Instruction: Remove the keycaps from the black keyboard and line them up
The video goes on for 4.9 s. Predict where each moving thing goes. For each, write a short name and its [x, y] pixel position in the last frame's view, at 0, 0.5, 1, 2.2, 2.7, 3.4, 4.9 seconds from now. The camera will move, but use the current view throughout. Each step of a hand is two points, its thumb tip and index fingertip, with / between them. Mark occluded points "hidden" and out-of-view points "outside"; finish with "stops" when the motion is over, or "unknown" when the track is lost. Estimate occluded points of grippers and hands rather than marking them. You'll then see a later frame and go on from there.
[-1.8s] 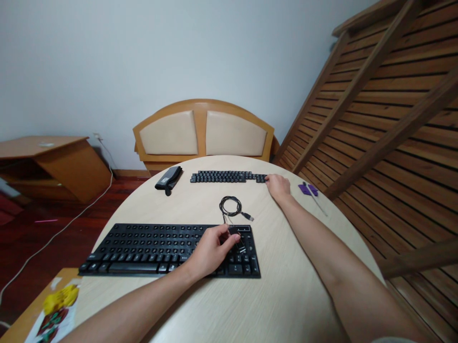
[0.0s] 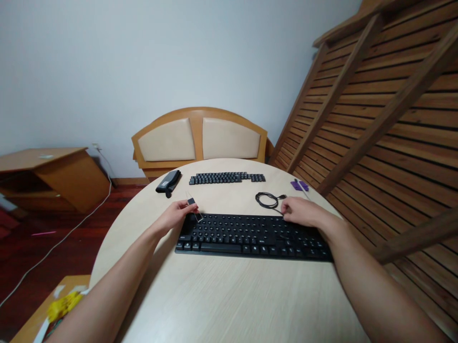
wire keycap puller with black handle: [191, 202] [194, 204] [192, 201] [198, 212] [194, 216] [197, 215] [202, 211]
left hand: [199, 205]/[197, 211] [201, 208]/[202, 214] [200, 206]/[198, 210] [185, 221]/[183, 221] [184, 246]/[183, 238] [184, 246]/[182, 242] [185, 245]/[181, 243]
right hand: [287, 216]/[283, 215] [270, 210]/[268, 204] [268, 207]/[265, 201] [188, 220]/[193, 210] [185, 226]/[189, 217] [184, 220]/[190, 229] [190, 210]/[194, 223]

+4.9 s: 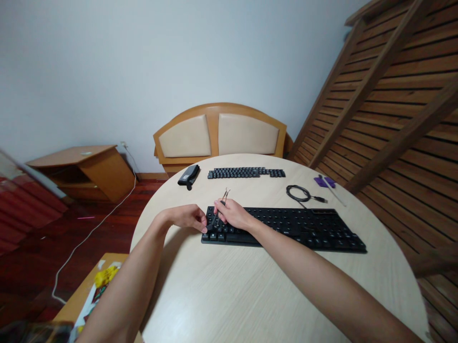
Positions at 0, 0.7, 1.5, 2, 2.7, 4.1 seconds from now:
wide black keycap: [213, 222] [205, 195] [210, 179] stops
left hand: [207, 233]/[203, 232] [206, 199]/[203, 199] [209, 182]/[209, 180] [209, 181]/[209, 179] [209, 193]/[206, 181] [219, 213]/[226, 207]
right hand: [212, 201]/[215, 214] [215, 198]/[216, 209] [214, 205]/[212, 212] [214, 206]/[212, 213] [210, 205]/[209, 213] [219, 208]/[220, 217]

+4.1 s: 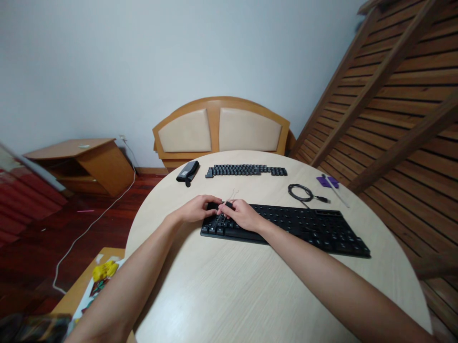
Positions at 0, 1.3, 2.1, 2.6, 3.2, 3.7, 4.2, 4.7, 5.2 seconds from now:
wire keycap puller with black handle: [228, 205] [228, 203] [238, 192] stops
black keycap: [220, 220] [220, 220] [227, 207] [227, 206] [228, 208] [228, 208] [230, 208] [217, 189] [216, 176]
left hand: [218, 211]/[225, 205] [217, 211]/[222, 207] [226, 210]/[225, 206] [226, 210]/[227, 203] [228, 211]/[228, 207] [228, 211]/[229, 207] [228, 211]/[228, 208] [216, 190]/[216, 188] [216, 177]/[218, 176]
right hand: [218, 206]/[219, 216] [218, 209]/[220, 218] [230, 191]/[225, 197] stops

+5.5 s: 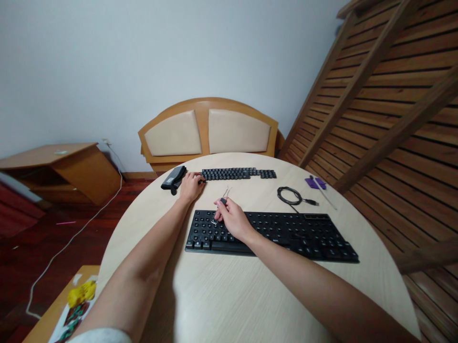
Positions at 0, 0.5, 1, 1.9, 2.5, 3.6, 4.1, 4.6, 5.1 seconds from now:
wire keycap puller with black handle: [223, 201] [223, 201] [223, 201] [220, 205] [217, 212] [212, 216] [212, 218] [209, 222] [212, 219]
left hand: [204, 183]/[205, 181] [202, 183]/[204, 180] [201, 184]/[204, 179] [211, 203]/[213, 193] [210, 215]/[214, 213] [209, 216]/[213, 217] stops
right hand: [216, 202]/[214, 206] [216, 202]/[215, 206] [217, 202]/[214, 206] [214, 204]/[212, 212] [208, 214]/[209, 221] [204, 222]/[210, 230] [203, 224]/[213, 231] [202, 230]/[210, 234] [205, 224]/[211, 231]

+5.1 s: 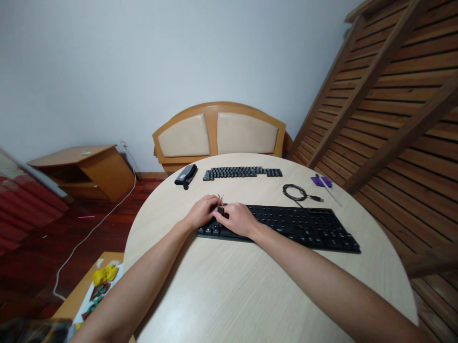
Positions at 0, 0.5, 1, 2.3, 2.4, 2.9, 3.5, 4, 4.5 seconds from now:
wire keycap puller with black handle: [221, 210] [224, 208] [232, 195] stops
small black keycap: [218, 223] [220, 221] [223, 210] [224, 206] [224, 206] [224, 206] [224, 206] stops
right hand: [214, 213]/[220, 221] [217, 211]/[222, 221] [223, 196]/[222, 204] [228, 193]/[225, 200] stops

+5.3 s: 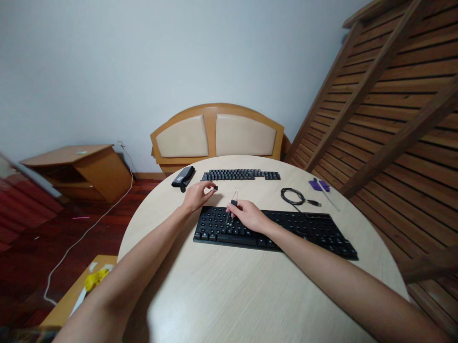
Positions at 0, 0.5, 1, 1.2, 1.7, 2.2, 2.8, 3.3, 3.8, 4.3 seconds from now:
wire keycap puller with black handle: [234, 203] [235, 206] [235, 206] [236, 206] [236, 206] [234, 208] [231, 213] [230, 214] [230, 217] [242, 203]
small black keycap: [215, 188] [212, 180] [212, 180] stops
small black keycap: hidden hidden hidden hidden hidden hidden [224, 227] [224, 227] [224, 227] [229, 211]
left hand: [215, 190]/[215, 187] [213, 183]/[215, 181] [212, 182]/[215, 181] [212, 182]/[214, 180] [212, 183]/[214, 179] [220, 199]/[221, 195] [223, 213]/[226, 212] stops
right hand: [227, 205]/[227, 213] [229, 208]/[227, 216] [228, 209]/[227, 216] [229, 209]/[227, 216] [229, 209]/[227, 216] [226, 212]/[228, 222] [223, 218]/[228, 228] [223, 218]/[230, 230] [222, 222]/[227, 231] [232, 202]/[229, 209]

